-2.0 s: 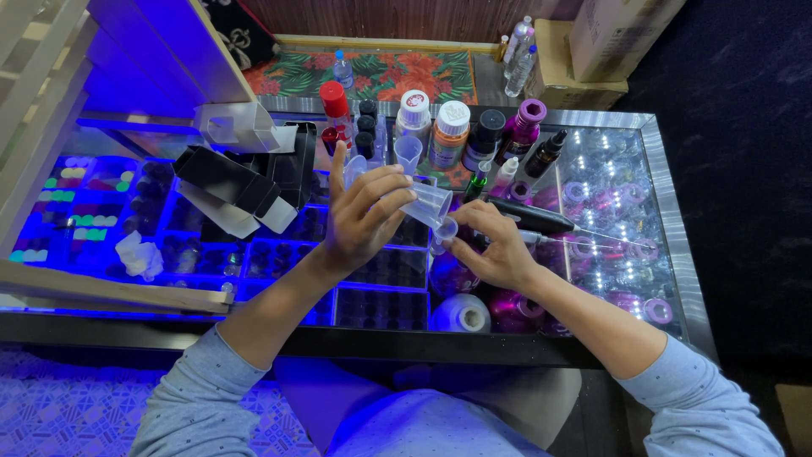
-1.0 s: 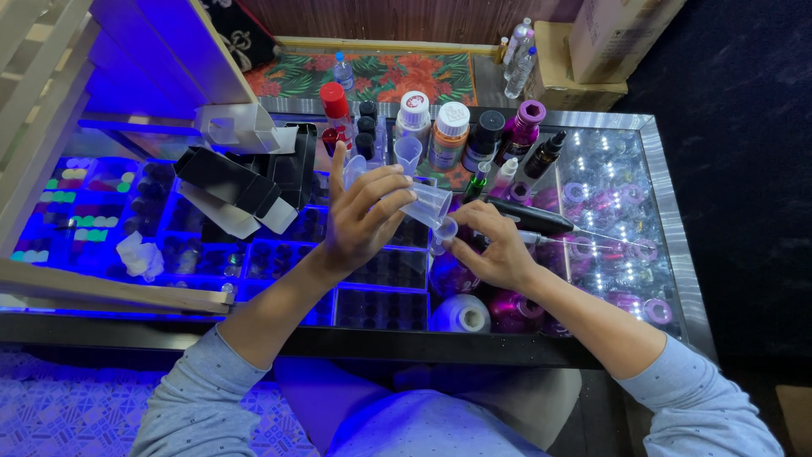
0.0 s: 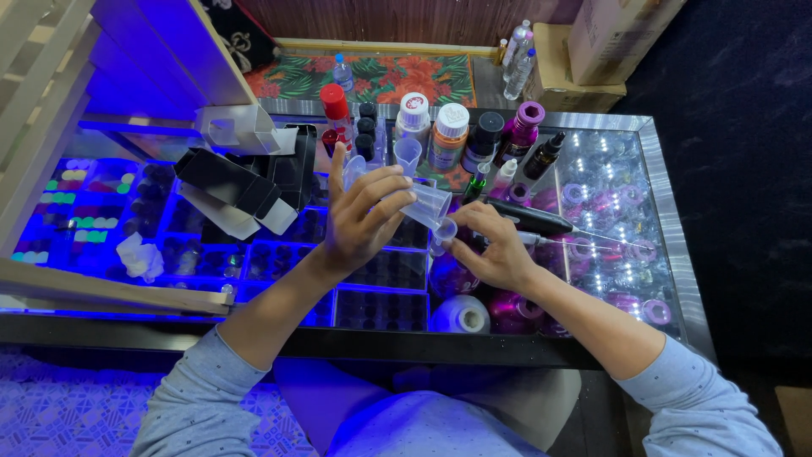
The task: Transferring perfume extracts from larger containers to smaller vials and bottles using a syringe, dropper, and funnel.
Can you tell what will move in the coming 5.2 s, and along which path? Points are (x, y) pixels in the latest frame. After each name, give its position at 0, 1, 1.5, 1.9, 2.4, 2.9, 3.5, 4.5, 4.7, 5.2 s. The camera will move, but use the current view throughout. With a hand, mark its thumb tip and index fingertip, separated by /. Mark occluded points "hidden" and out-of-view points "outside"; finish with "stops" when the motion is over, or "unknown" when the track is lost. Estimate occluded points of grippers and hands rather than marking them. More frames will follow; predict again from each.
clear plastic measuring cylinder: (403, 194) (403, 195) (404, 195) (404, 195) (405, 193) (399, 198) (411, 209) (403, 202) (407, 204) (428, 198)
small clear funnel: (445, 230) (445, 230) (446, 230) (446, 231) (444, 230) (449, 222) (433, 209) (404, 190) (410, 194) (430, 188)
left hand: (414, 191)/(418, 194) (415, 193)/(419, 195) (414, 194)/(419, 198) (414, 192)/(420, 197) (417, 194)/(402, 179) (407, 211)/(407, 177) (420, 224)/(425, 190) (406, 223)/(387, 199) (407, 230)/(392, 211) (418, 224)/(411, 219)
right hand: (445, 241)/(441, 230) (445, 241)/(443, 231) (443, 241)/(441, 230) (444, 241)/(441, 228) (452, 239)/(441, 220) (459, 228)/(453, 224) (459, 225)/(450, 204) (483, 192)/(504, 183) (480, 190)/(502, 183) (479, 180)/(502, 185)

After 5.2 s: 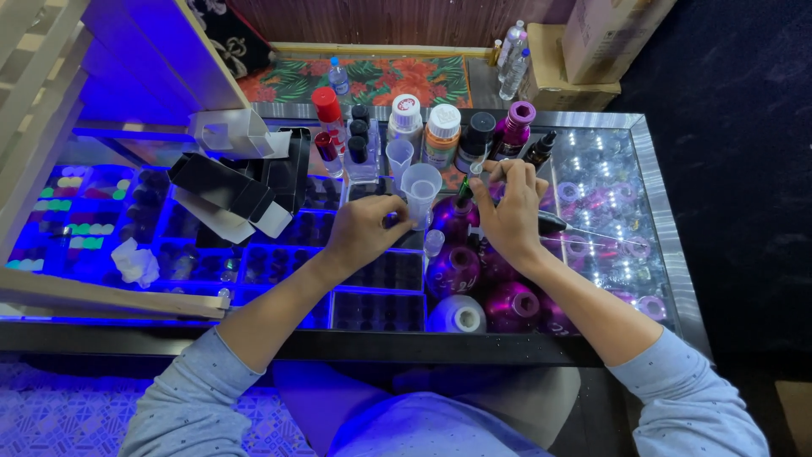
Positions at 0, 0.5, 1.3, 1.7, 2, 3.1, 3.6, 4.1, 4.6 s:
clear plastic measuring cylinder: (420, 199) (434, 174) stops
small clear funnel: (422, 189) (435, 163) stops
small clear glass vial: (434, 242) (434, 242) (433, 241) (433, 241) (433, 241) (429, 240) stops
silver spray pump with dip tube: (477, 169) (481, 184) (466, 224) (470, 221) (463, 209) (434, 229) (447, 232) stops
left hand: (411, 225)/(405, 220) (420, 221)/(425, 206) (436, 262)/(440, 234) (436, 259)/(439, 235) (434, 259)/(439, 234) (435, 253)/(431, 237) (433, 251)/(438, 228) (424, 240)/(433, 247) (433, 250)/(438, 236)
right hand: (471, 180)/(494, 185) (480, 187)/(492, 181) (481, 220)/(465, 227) (487, 213)/(467, 221) (454, 217)/(468, 193) (432, 245)/(424, 226) (437, 237)/(441, 223) (435, 248)/(438, 223) (439, 242)/(454, 233)

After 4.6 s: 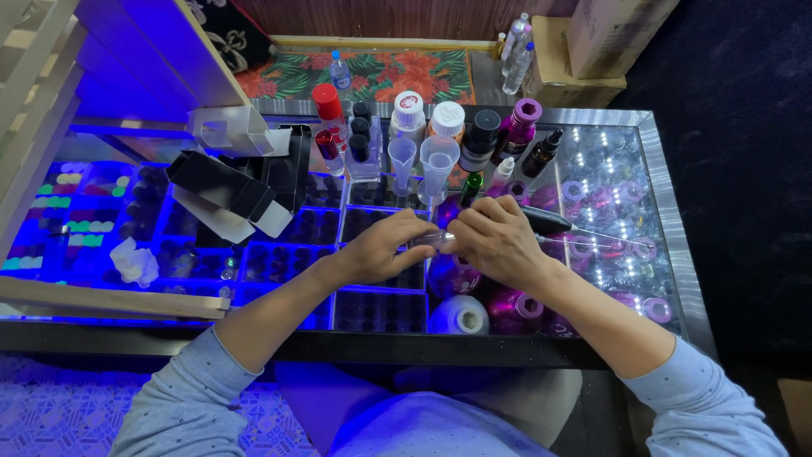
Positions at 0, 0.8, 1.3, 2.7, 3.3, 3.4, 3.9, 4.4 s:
silver spray pump with dip tube: (448, 237) (450, 217) (436, 220) hidden hidden hidden hidden hidden
shiny green cap: (472, 185) (472, 185) (470, 186) (439, 221) (437, 208) (435, 207) (435, 215) (433, 221)
left hand: (435, 252)/(440, 237) (444, 250)/(444, 227) (441, 246)/(438, 221) (441, 254)/(440, 205) (432, 250)/(433, 185) (429, 250)/(432, 185) (431, 252)/(435, 193) (427, 246)/(427, 210)
right hand: (441, 244)/(456, 234) (446, 223)/(435, 217) (458, 200)/(472, 170) (450, 230)/(456, 197) (428, 272)/(449, 186) (429, 274)/(450, 185) (433, 271)/(443, 191) (430, 249)/(435, 187)

